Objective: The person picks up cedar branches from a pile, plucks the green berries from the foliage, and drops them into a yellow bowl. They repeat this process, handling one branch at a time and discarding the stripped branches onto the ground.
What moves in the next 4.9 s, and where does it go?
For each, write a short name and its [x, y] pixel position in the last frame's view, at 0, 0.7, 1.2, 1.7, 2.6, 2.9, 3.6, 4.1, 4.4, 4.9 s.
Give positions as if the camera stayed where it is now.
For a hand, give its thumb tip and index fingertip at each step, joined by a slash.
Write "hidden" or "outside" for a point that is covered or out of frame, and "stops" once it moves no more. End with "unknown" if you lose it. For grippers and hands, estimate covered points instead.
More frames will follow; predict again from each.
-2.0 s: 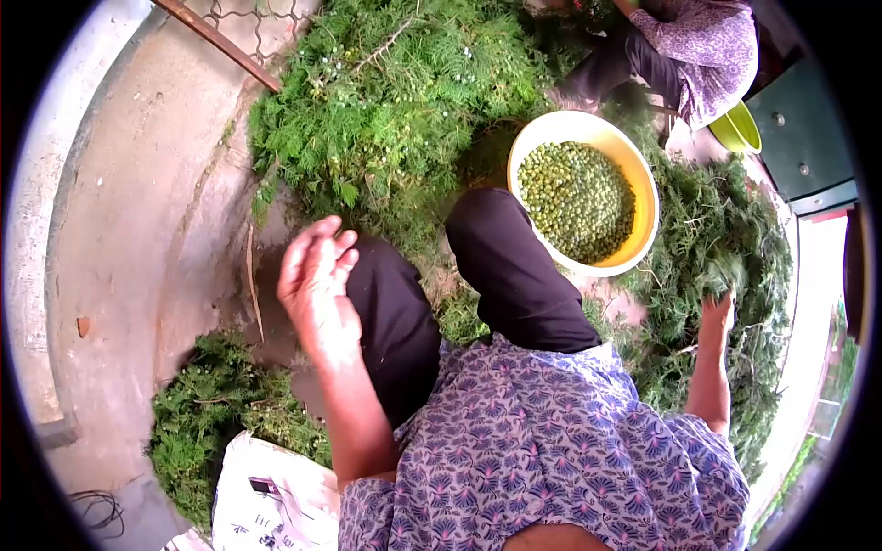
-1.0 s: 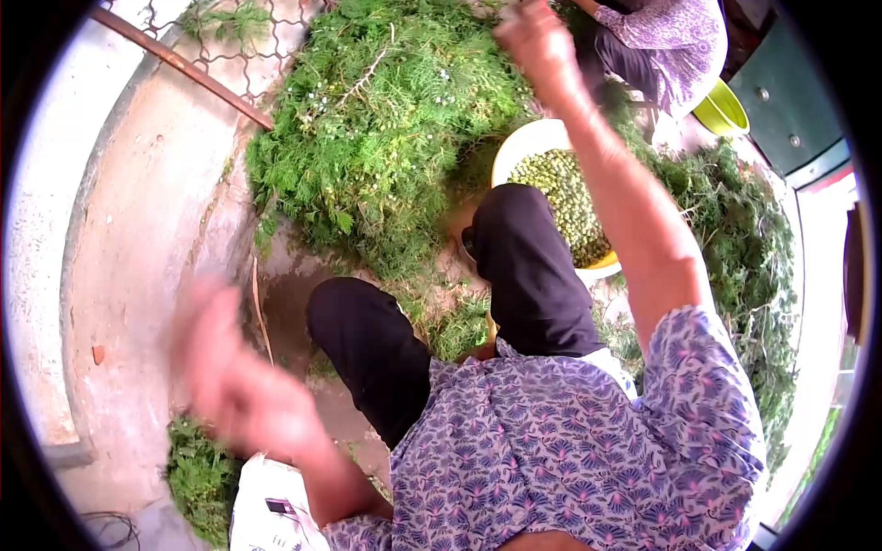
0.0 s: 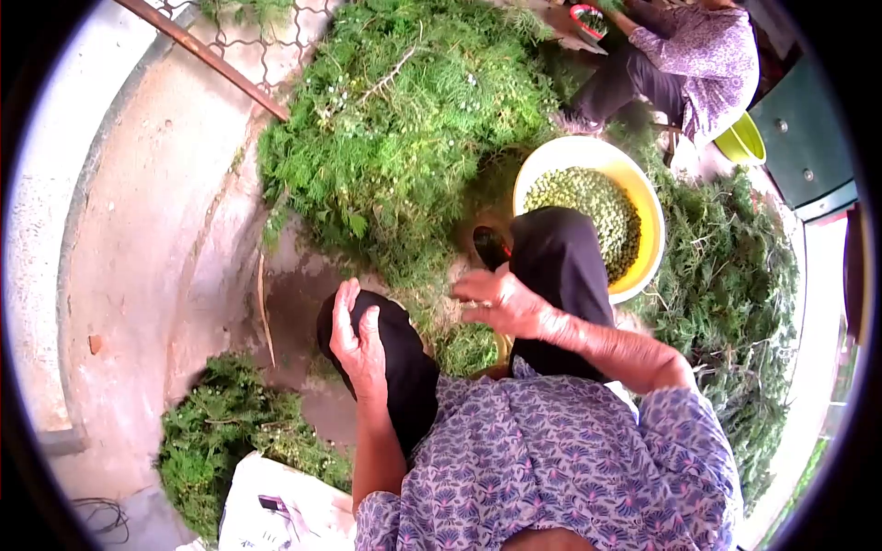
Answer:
cedar branch with pale forked stem: hidden hidden hidden hidden hidden hidden [393, 242] [299, 174] [275, 196] [296, 175]
left hand: [369, 310]/[346, 285] [351, 335]/[331, 313] [288, 308]/[281, 291] [231, 248]/[241, 244] [229, 261]/[239, 252] [231, 256]/[242, 245] [233, 243]/[245, 233] [302, 200]/[323, 205] [281, 190]/[293, 184] [299, 168]/[291, 164]
right hand: [466, 320]/[456, 292] [467, 359]/[455, 341] [437, 379]/[431, 365] [416, 306]/[407, 288] [403, 230]/[397, 224] [428, 255]/[424, 246] [402, 252]/[409, 236] [336, 188]/[333, 171] [309, 211]/[298, 204] [329, 165]/[328, 149]

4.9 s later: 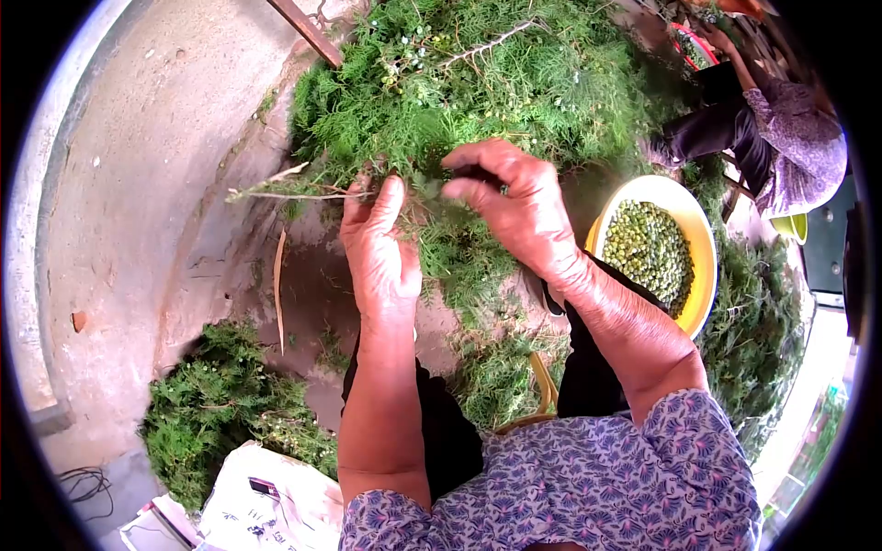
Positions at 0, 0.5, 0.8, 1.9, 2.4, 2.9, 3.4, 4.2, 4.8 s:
cedar branch with pale forked stem: [386, 186] [391, 186] [386, 184] [384, 178] [389, 183] [385, 194] [379, 198] [374, 206] [394, 272]
left hand: [393, 179]/[377, 163] [420, 186]/[393, 160] [406, 183]/[381, 161] [389, 183]/[377, 168] [436, 184]/[422, 165] [356, 174]/[364, 170] [370, 180]/[373, 174] [377, 188]/[381, 181] [399, 257]/[399, 236]
right hand: [452, 193]/[454, 164] [447, 201]/[450, 176] [459, 170]/[454, 160] [460, 161]/[453, 152] [449, 164]/[445, 158] [458, 176]/[448, 167] [420, 221]/[420, 202] [431, 218]/[434, 213] [697, 236]/[696, 222]

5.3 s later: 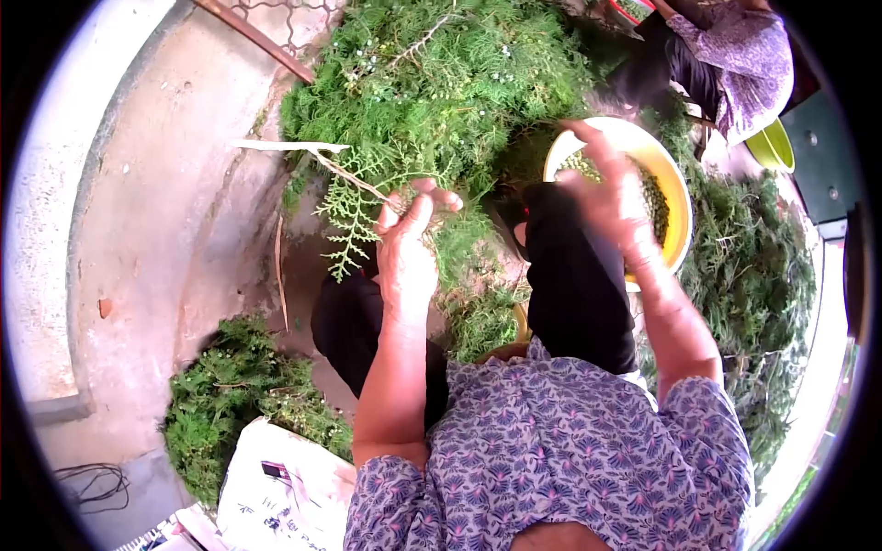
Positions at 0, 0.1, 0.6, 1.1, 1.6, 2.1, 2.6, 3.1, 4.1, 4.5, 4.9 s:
cedar branch with pale forked stem: [383, 201] [396, 203] [439, 208] [754, 282] hidden hidden hidden hidden hidden hidden hidden
left hand: [426, 196]/[429, 184] [437, 200]/[441, 188] [460, 227]/[474, 214] [342, 216]/[355, 210] [310, 175]/[319, 172] [266, 206]/[275, 200] [258, 209]/[268, 200] [250, 220]/[258, 211] [249, 220]/[258, 208] [247, 221]/[255, 211] [236, 233]/[244, 223]
right hand: [558, 182]/[568, 129] [505, 216]/[518, 138] [487, 253]/[484, 232] [758, 283]/[759, 281] [474, 179]/[475, 172] [491, 270]/[492, 266] [485, 263]/[486, 265] [459, 238]/[462, 238] [450, 254]/[454, 251] [413, 233]/[412, 234] [403, 231]/[396, 221]

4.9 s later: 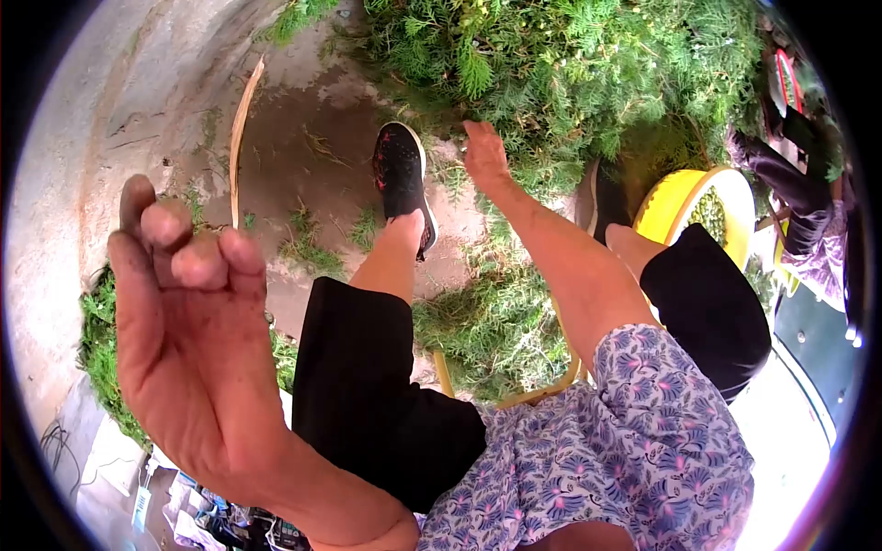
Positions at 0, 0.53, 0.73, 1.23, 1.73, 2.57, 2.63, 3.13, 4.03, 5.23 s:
handful of green cedar berries: hidden hidden hidden hidden hidden [629, 276] [682, 304] [781, 284] [768, 306] [793, 284]
left hand: [120, 258]/[150, 174] [124, 284]/[148, 191] [128, 292]/[153, 193] [128, 287]/[161, 193] [130, 289]/[162, 199] [519, 171]/[638, 167] [595, 169]/[708, 174] [829, 224]/[808, 180] [828, 239]/[804, 199] unknown
right hand: [469, 145]/[465, 125] [477, 159]/[474, 144] [460, 165]/[457, 144] [459, 164]/[457, 144] [454, 166]/[449, 146] [653, 281]/[671, 240] [707, 323]/[760, 295] unknown

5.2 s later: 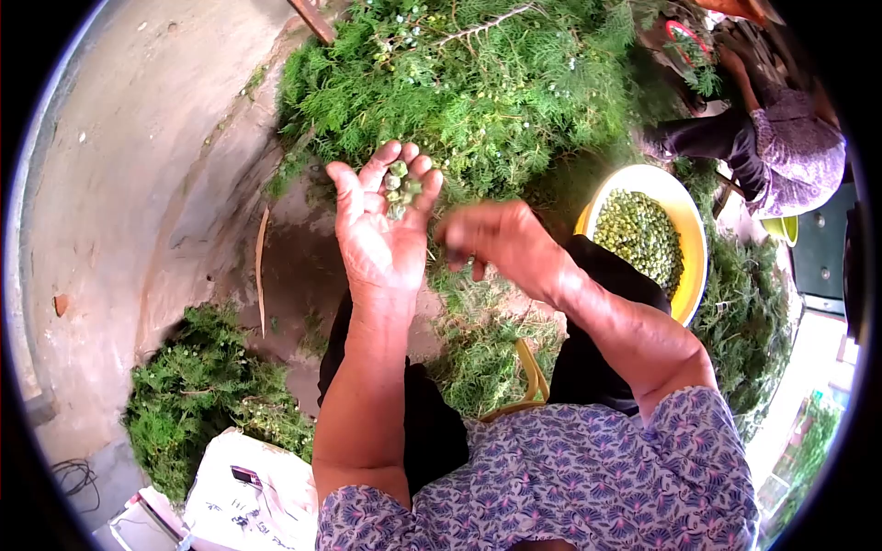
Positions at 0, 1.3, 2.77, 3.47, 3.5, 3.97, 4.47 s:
left hand: [329, 167]/[394, 152] [307, 170]/[354, 156] [247, 218]/[264, 206] [256, 215]/[268, 203] [256, 215]/[268, 202] [259, 221]/[275, 203] [293, 223]/[310, 211]
right hand: [457, 236]/[450, 246] [665, 212]/[662, 210] [469, 324]/[460, 323] [433, 308]/[434, 286] [433, 307]/[433, 286] [448, 297]/[431, 292] [439, 271]/[442, 263]

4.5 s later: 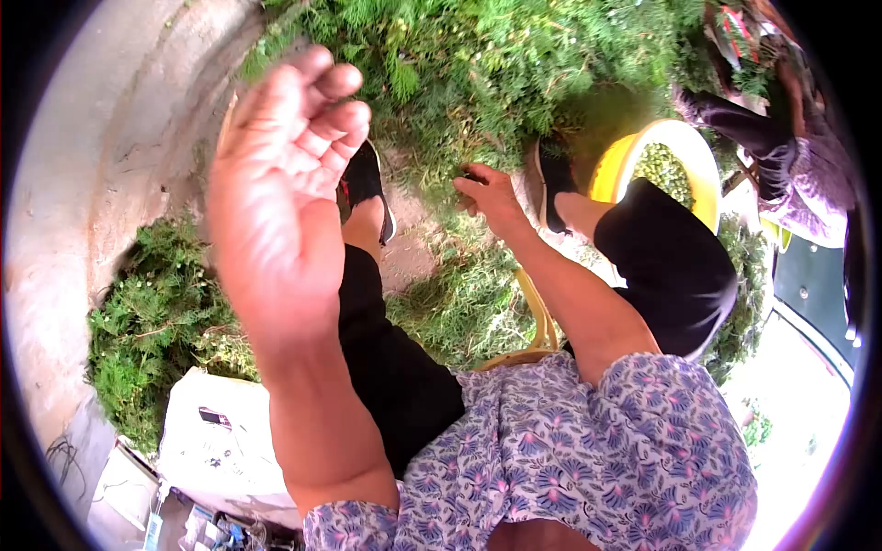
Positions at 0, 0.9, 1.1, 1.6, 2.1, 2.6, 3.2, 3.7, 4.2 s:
cedar sprig with berry cluster: [446, 197] [542, 385] [546, 399] [542, 405] [533, 399] [534, 396] [524, 392] [524, 392] [536, 358]
left hand: [285, 81]/[320, 65] [535, 376]/[538, 359] [547, 376]/[551, 367] [554, 375]/[553, 380] [538, 365]/[540, 368] [523, 354]/[524, 347] [519, 347]/[515, 344] [513, 345]/[513, 348] [533, 349]/[530, 345]
right hand: [458, 182]/[460, 172] [569, 374]/[554, 338] [566, 368]/[564, 345] [565, 374]/[557, 353] [605, 337]/[593, 328] [541, 389]/[539, 365] [567, 347]/[549, 354] [523, 377]/[525, 359] [547, 354]/[535, 343]

